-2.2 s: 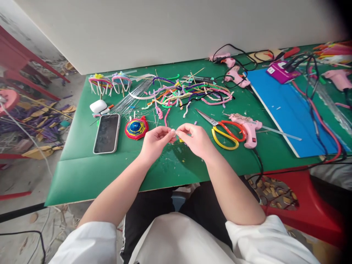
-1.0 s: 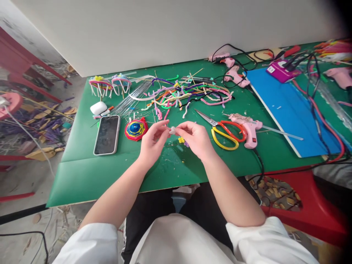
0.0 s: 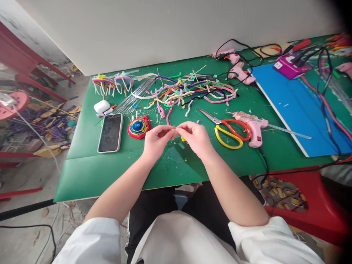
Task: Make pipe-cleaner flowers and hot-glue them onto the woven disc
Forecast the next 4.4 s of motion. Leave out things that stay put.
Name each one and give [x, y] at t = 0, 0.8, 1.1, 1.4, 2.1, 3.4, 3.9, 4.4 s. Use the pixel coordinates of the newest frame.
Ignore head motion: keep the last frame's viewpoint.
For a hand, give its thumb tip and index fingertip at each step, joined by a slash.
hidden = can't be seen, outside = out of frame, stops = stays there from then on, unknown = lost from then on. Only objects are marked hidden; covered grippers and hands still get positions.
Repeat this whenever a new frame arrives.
right hand: [176, 129]/[175, 131] [177, 131]/[173, 132] [177, 128]/[174, 128] [177, 128]/[175, 131] [177, 128]/[175, 130] [177, 131]/[175, 133] [178, 130]/[176, 133] [186, 129]/[184, 132]

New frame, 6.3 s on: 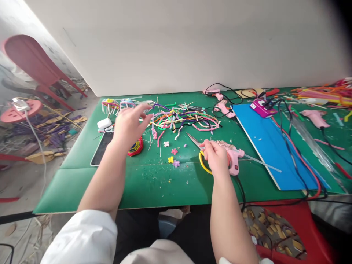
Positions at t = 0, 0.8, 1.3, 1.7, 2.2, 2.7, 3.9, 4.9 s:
short mint-green pipe cleaner: hidden hidden hidden [129, 143] [170, 150] [175, 153] stops
left hand: [150, 118]/[150, 113] [143, 130]/[144, 129] [137, 127]/[139, 125] [126, 144]/[126, 146] [161, 157]/[169, 152] [169, 156]/[175, 152] [174, 158]/[176, 157] [171, 157]/[175, 156]
right hand: [205, 140]/[201, 148] [195, 142]/[193, 150] [194, 143]/[192, 150] [191, 144]/[190, 151] [177, 154]/[174, 153] [176, 155]/[176, 158] [178, 153]/[177, 155] [178, 157]/[177, 159]

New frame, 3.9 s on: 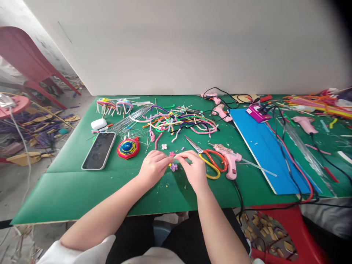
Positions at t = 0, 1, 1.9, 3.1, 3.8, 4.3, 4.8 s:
short mint-green pipe cleaner: [174, 158] [174, 158] [173, 160] [176, 157] [176, 159] [170, 156] [130, 120]
left hand: [173, 162]/[175, 161] [170, 160]/[173, 159] [173, 161]/[172, 160] [177, 164]/[177, 165] [175, 162]/[174, 162] [162, 155]/[163, 156] [132, 127]/[137, 122]
right hand: [177, 157]/[175, 158] [176, 161]/[175, 162] [177, 160]/[176, 162] [179, 157]/[179, 158] [176, 160]/[179, 159] [173, 160]/[177, 166] [169, 122]/[171, 123]

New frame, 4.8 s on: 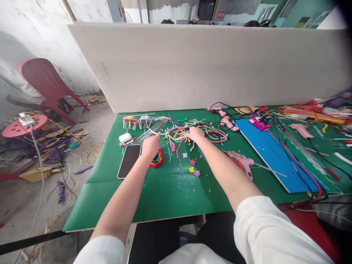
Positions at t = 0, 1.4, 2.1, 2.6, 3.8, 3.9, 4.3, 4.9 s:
short mint-green pipe cleaner: [156, 133] [156, 152] [161, 151] [165, 149] [158, 140] [158, 140] hidden hidden
left hand: [158, 139]/[161, 135] [148, 149]/[153, 145] [157, 153]/[159, 153] [162, 154]/[164, 154] [155, 142]/[157, 137] [154, 144]/[158, 140] [169, 148]/[173, 143] [187, 130]/[186, 130]
right hand: [187, 133]/[189, 134] [160, 155]/[159, 154] [165, 153]/[163, 154] [167, 148]/[166, 146] [188, 145]/[184, 146] [188, 144]/[185, 143] [176, 146]/[174, 144] [190, 139]/[187, 139]

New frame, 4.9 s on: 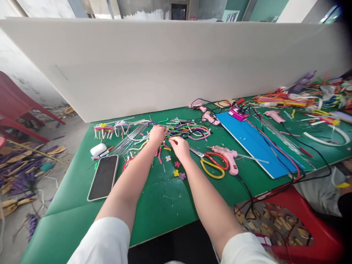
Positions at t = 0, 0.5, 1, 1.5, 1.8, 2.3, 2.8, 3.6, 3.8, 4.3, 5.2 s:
short yellow pipe cleaner: hidden [166, 131] [162, 144] [161, 145] [161, 145] [159, 143] [158, 147] [157, 146] [157, 147] [158, 144] [156, 144]
left hand: [167, 131]/[167, 132] [161, 134]/[162, 134] [162, 147]/[162, 152] [159, 149]/[160, 152] [162, 150]/[162, 153] [156, 145]/[157, 145] [155, 148]/[156, 148] [155, 148]/[154, 150] [155, 148]/[155, 151] [157, 146]/[158, 147] [156, 146]/[157, 146]
right hand: [170, 141]/[168, 141] [171, 136]/[170, 131] [164, 142]/[161, 142] [165, 143]/[161, 143] [162, 143]/[162, 144] [160, 143]/[160, 142] [158, 150]/[160, 151] [158, 147]/[158, 147] [156, 149]/[157, 149] [159, 143]/[159, 145] [156, 144]/[157, 145]

